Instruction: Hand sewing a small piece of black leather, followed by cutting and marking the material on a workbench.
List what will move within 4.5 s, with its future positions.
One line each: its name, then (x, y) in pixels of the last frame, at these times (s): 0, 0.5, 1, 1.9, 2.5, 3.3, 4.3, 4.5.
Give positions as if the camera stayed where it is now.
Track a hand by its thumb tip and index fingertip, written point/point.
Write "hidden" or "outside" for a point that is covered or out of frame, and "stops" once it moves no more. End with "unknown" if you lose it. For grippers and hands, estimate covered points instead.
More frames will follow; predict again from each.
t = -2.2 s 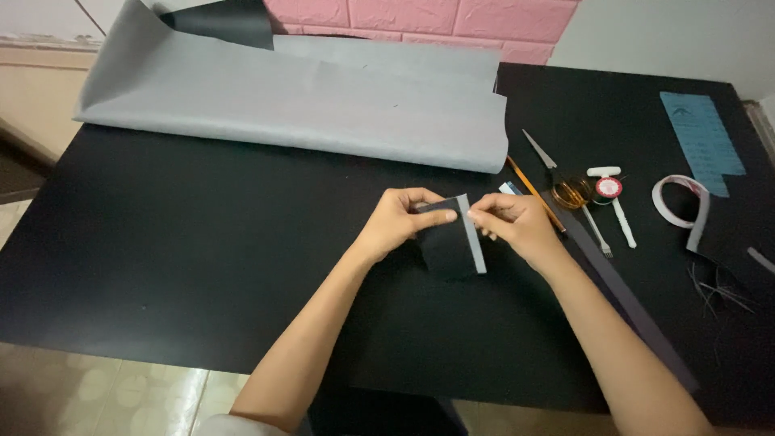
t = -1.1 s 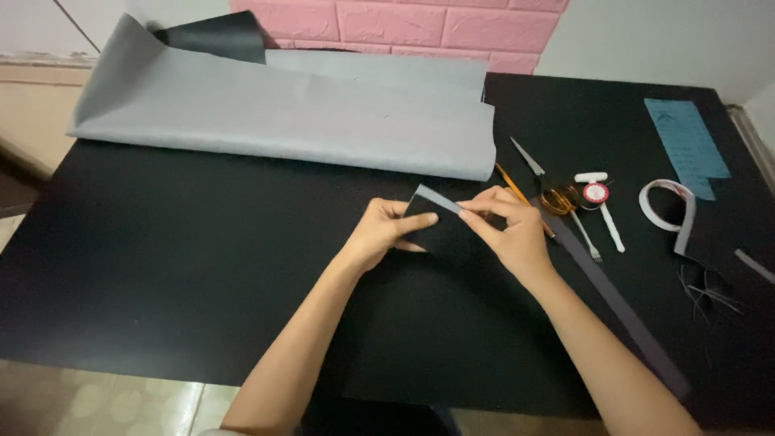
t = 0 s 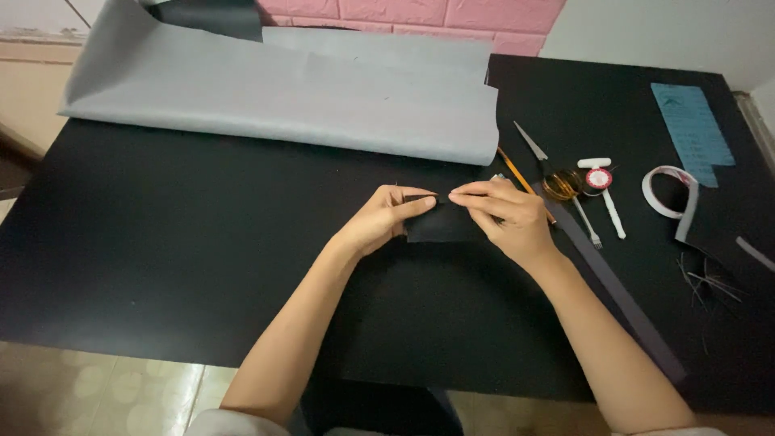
small black leather piece: (448, 219) (451, 218) (452, 201) (453, 207) (456, 210) (456, 216) (454, 203) (458, 206)
left hand: (439, 202)/(449, 200) (440, 201)/(447, 192) (425, 186)/(427, 180) (427, 191)/(426, 188) (429, 198)/(430, 190) (436, 198)/(437, 195) (431, 208)/(432, 187) (435, 208)/(437, 184)
right hand: (463, 201)/(451, 201) (462, 199)/(461, 192) (483, 169)/(471, 172) (474, 188)/(473, 180) (470, 188)/(469, 189) (477, 186)/(472, 186) (478, 191)/(474, 188) (470, 200)/(466, 188)

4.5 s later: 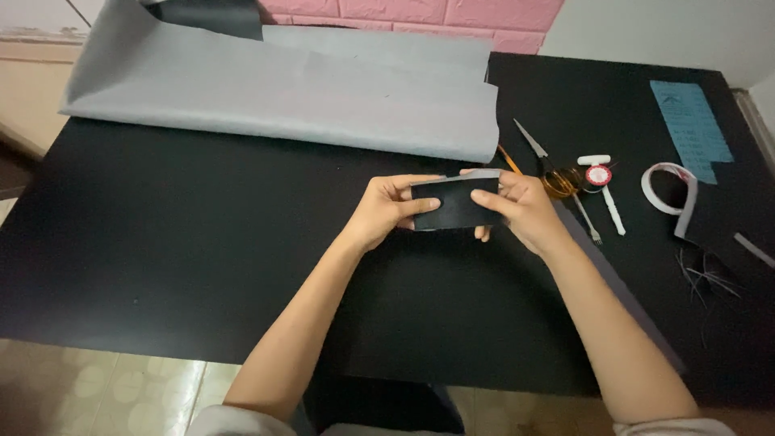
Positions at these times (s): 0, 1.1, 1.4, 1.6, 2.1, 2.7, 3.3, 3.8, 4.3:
small black leather piece: (457, 202) (462, 224) (455, 219) (458, 241) (459, 238) (439, 211) (448, 224) (455, 234) (455, 265)
left hand: (434, 204)/(436, 181) (438, 194)/(443, 207) (437, 200)/(443, 202) (443, 221)/(449, 220) (445, 221)/(452, 219) (418, 194)/(423, 191) (434, 204)/(441, 198) (436, 214)/(447, 216) (439, 254)/(443, 245)
right hand: (468, 196)/(465, 184) (485, 198)/(473, 208) (490, 186)/(468, 188) (463, 209)/(454, 210) (454, 217)/(450, 214) (496, 175)/(489, 178) (467, 198)/(464, 197) (471, 207)/(469, 204) (458, 236)/(452, 234)

